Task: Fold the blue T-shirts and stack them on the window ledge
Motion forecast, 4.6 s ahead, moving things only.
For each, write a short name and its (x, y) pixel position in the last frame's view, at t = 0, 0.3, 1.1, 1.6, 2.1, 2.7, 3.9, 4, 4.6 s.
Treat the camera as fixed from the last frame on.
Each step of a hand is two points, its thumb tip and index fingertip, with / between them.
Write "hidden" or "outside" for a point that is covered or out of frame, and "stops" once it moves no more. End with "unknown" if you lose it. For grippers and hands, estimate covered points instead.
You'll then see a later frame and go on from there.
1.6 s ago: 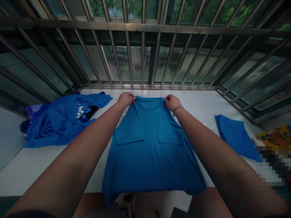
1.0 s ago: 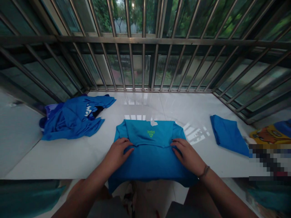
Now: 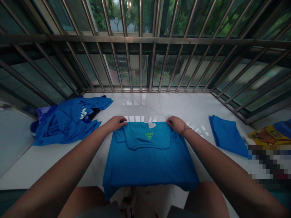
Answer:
turquoise T-shirt with white print: (149, 154) (150, 150) (149, 153) (150, 153) (149, 156) (147, 157) (148, 159) (147, 155) (146, 149)
left hand: (127, 124)/(127, 122) (126, 115)/(126, 115) (113, 152)/(116, 146) (115, 153)/(116, 145) (109, 176)/(111, 162) (116, 133)/(113, 130) (100, 188)/(103, 187) (102, 176)/(103, 177) (110, 149)/(107, 145)
right hand: (168, 123)/(167, 123) (169, 114)/(168, 115) (186, 168)/(182, 162) (181, 161)/(175, 156) (181, 190)/(177, 175) (181, 135)/(183, 133) (197, 183)/(188, 177) (194, 170)/(188, 167) (183, 151)/(185, 154)

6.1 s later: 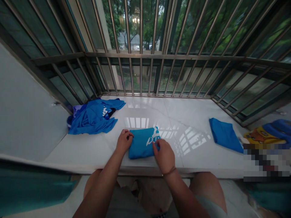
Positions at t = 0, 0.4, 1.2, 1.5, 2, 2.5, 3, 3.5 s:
turquoise T-shirt with white print: (143, 143) (148, 144) (229, 111) (236, 135) (234, 129) (231, 119) stops
royal blue T-shirt with white logos: (95, 117) (95, 117) (95, 117) (95, 117) (95, 117) (95, 117) (95, 117) (110, 120)
left hand: (131, 136)/(133, 137) (131, 134)/(133, 136) (133, 135)/(133, 137) (133, 135)/(133, 138) (133, 135)/(133, 138) (132, 135)/(133, 138) (114, 128)/(115, 124) (122, 147)/(125, 145)
right hand: (151, 146)/(154, 146) (157, 143)/(158, 143) (231, 116)/(226, 112) (228, 139)/(227, 138) unknown

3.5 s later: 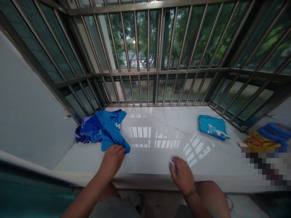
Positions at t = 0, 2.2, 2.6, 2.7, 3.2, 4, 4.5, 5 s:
royal blue T-shirt with white logos: (112, 129) (148, 143) (156, 160) (156, 156) (159, 166) (157, 169) (154, 188) (157, 178)
right hand: (170, 166)/(170, 161) (210, 127)/(203, 123) (195, 179)/(184, 170) (186, 171)/(178, 162) (179, 156)/(178, 149) (180, 160)/(180, 162) (199, 199)/(193, 190) (233, 168)/(231, 168)

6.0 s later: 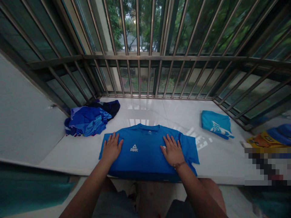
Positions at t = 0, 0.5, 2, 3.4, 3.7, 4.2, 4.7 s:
royal blue T-shirt with white logos: (146, 153) (146, 153) (149, 155) (151, 157) (150, 156) (149, 156) (146, 156)
left hand: (121, 140)/(118, 133) (119, 133)/(116, 128) (159, 136)/(160, 130) (159, 135)/(160, 132) (159, 136)/(160, 132) (146, 133)/(147, 133) (109, 139)/(107, 141)
right hand: (162, 145)/(163, 136) (161, 145)/(163, 136) (169, 161)/(164, 155) (171, 155)/(171, 151) (166, 155)/(167, 154) (157, 141)/(160, 133) (157, 141)/(161, 133)

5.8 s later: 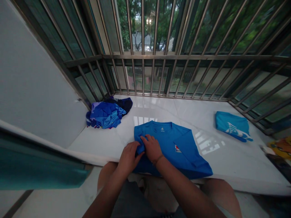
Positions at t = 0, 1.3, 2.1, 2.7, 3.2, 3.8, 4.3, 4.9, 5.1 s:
royal blue T-shirt with white logos: (166, 150) (166, 151) (162, 150) (162, 148) (166, 135) (163, 145) (161, 146) (161, 146) (165, 145)
left hand: (140, 152)/(140, 145) (125, 161)/(130, 157) (141, 134)/(141, 130) (140, 128)/(136, 126) (147, 96)/(143, 96) (139, 122)/(138, 123) (141, 119)/(140, 119) (146, 115)/(144, 114) (146, 110)/(144, 110)
right hand: (145, 145)/(140, 137) (142, 138)/(140, 132) (165, 129)/(161, 123) (187, 131)/(188, 131) (195, 102)/(196, 101) (198, 140)/(195, 139) (194, 136)/(191, 136) (189, 123)/(188, 122) (190, 114)/(189, 113)

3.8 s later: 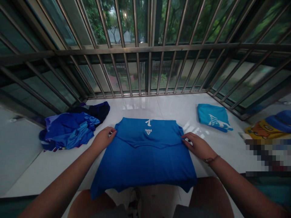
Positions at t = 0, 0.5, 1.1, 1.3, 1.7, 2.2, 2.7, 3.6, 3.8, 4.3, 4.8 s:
royal blue T-shirt with white logos: (146, 154) (145, 154) (146, 153) (150, 152) (149, 145) (149, 148) (152, 152) stops
left hand: (116, 132)/(116, 132) (120, 126)/(119, 127) (126, 120)/(124, 119) (124, 114)/(122, 115) (116, 120)/(117, 119) (117, 159)/(119, 153) (113, 174)/(117, 168) (116, 153)/(121, 149) (116, 160)/(119, 152) (103, 186)/(111, 181) (107, 163)/(106, 164)
right hand: (183, 140)/(180, 139) (178, 137)/(176, 136) (173, 121)/(172, 120) (172, 111)/(172, 110) (181, 122)/(178, 121) (186, 147)/(186, 142) (197, 160)/(196, 157) (187, 139)/(186, 135) (194, 145)/(194, 138) (204, 177)/(196, 171) (200, 151)/(197, 152)

